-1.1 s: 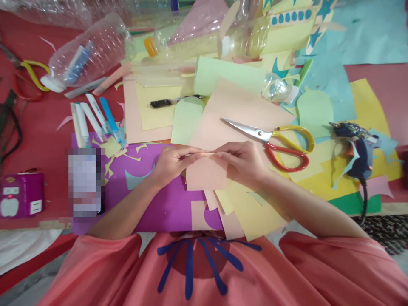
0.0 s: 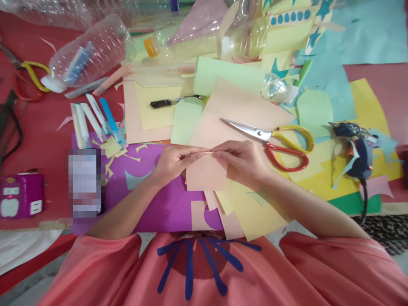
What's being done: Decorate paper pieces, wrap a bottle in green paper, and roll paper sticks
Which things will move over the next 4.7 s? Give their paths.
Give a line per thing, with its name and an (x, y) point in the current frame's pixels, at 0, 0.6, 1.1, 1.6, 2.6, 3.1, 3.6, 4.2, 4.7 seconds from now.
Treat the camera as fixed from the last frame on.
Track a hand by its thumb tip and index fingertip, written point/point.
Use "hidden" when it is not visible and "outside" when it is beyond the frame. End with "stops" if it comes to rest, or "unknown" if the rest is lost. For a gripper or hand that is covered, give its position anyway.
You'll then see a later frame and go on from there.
right hand: (212, 155)/(208, 156) (213, 155)/(209, 154) (212, 155)/(210, 156) (214, 154)/(211, 157) (215, 155)/(211, 153) (211, 160)/(207, 148) (213, 155)/(211, 155) stops

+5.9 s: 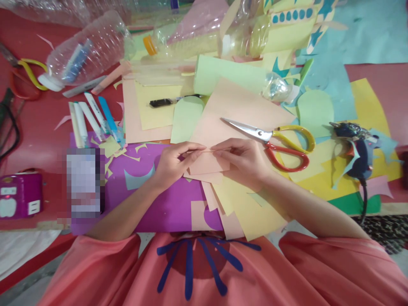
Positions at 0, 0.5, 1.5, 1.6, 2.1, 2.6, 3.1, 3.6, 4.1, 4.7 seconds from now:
small peach paper roll: (209, 160) (209, 158) (209, 156) (209, 156) (216, 157) (218, 158) (216, 159) (215, 160) stops
left hand: (203, 152)/(205, 150) (202, 152)/(206, 152) (203, 151)/(208, 148) (202, 152)/(209, 149) (206, 163)/(212, 148) (216, 181)/(212, 141) (216, 188)/(208, 133) (216, 187)/(208, 133) (212, 180)/(211, 137) (214, 183)/(210, 137)
right hand: (213, 154)/(209, 153) (213, 152)/(211, 151) (215, 153)/(214, 153) (214, 154)/(213, 153) (215, 151)/(218, 153) (211, 156)/(215, 164) (209, 161)/(215, 169) (208, 161)/(218, 170) (204, 172)/(217, 172) (205, 170)/(218, 174)

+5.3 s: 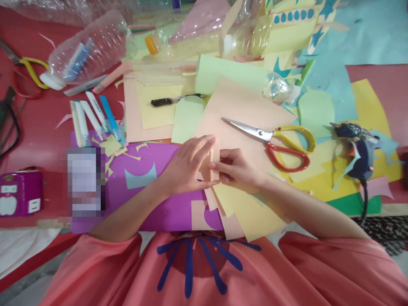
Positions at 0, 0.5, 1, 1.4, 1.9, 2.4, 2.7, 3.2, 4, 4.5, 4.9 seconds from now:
small peach paper roll: (214, 160) (211, 161) (206, 157) (204, 154) (202, 151) stops
dark blue hot glue gun: (360, 146) (360, 146) (360, 146) (360, 146) (359, 148) (396, 133) (327, 125) (252, 134) (250, 138) stops
left hand: (218, 180)/(216, 139) (209, 157)/(206, 147) (208, 156)/(202, 156) (211, 155)/(200, 154) (207, 152)/(197, 152) (204, 151)/(196, 150) (200, 150)/(193, 150) stops
right hand: (204, 168)/(214, 172) (204, 167)/(219, 176) (204, 164)/(216, 174) (217, 156)/(220, 158) (339, 166)/(362, 171) (349, 154)/(355, 159) (310, 142)/(303, 144) (242, 149)/(240, 152) (236, 149)/(244, 159) (235, 150)/(245, 160) (233, 151)/(245, 162)

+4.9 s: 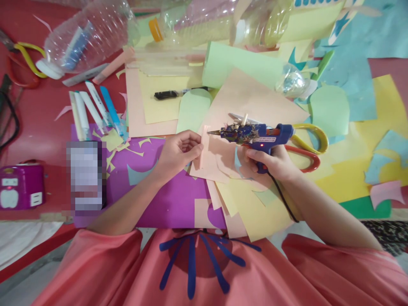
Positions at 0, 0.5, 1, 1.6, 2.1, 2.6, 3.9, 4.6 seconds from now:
small peach paper roll: (204, 147) (203, 144) (201, 141) (198, 137) (194, 134) (191, 131) (198, 137) (200, 138)
dark blue hot glue gun: (258, 139) (255, 142) (253, 143) (251, 146) (250, 150) (250, 150) (366, 145) (366, 145)
left hand: (203, 148)/(201, 147) (204, 146)/(200, 144) (203, 143)/(197, 142) (202, 138)/(194, 138) (197, 134)/(191, 134) (193, 131)/(188, 131) (199, 139)/(192, 139) (207, 143)/(197, 142)
right hand: (241, 150)/(252, 161) (238, 155)/(251, 162) (237, 157)/(245, 155) (236, 161)/(244, 159) (236, 164)/(243, 162) (236, 165)/(230, 156) outside/(399, 122) (205, 149)/(212, 149)

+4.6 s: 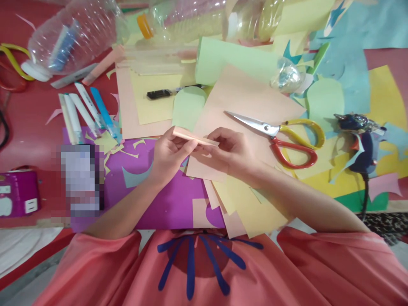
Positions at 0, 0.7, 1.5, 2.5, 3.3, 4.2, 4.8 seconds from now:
small peach paper roll: (195, 138) (205, 144) (205, 146) (204, 144) (204, 146) (209, 141) (209, 141)
left hand: (202, 143)/(192, 141) (203, 150)/(198, 150) (206, 150)/(194, 132) (203, 148)/(191, 133) (202, 149)/(194, 134) (202, 145)/(199, 142) (204, 146)/(200, 145)
right hand: (201, 148)/(208, 148) (205, 150)/(209, 148) (206, 150)/(208, 151) (208, 148)/(213, 125) (210, 145)/(214, 126) (211, 143)/(211, 143) (209, 143)/(211, 144)

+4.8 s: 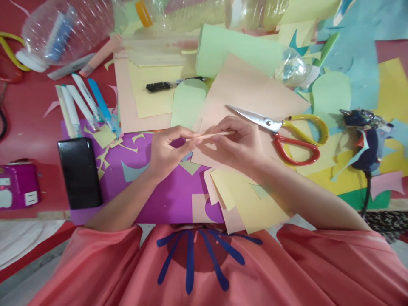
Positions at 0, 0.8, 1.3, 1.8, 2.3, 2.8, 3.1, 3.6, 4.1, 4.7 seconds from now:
left hand: (203, 141)/(200, 140) (101, 151)/(74, 122) (208, 134)/(207, 131) (200, 133)/(200, 133) (202, 134)/(199, 135) (202, 135)/(200, 135) (200, 134)/(199, 136) (202, 134)/(197, 136) stops
right hand: (209, 138)/(211, 139) (211, 134)/(212, 136) (210, 134)/(212, 135) (209, 140)/(206, 131) (210, 140)/(203, 133) (212, 139)/(202, 134) stops

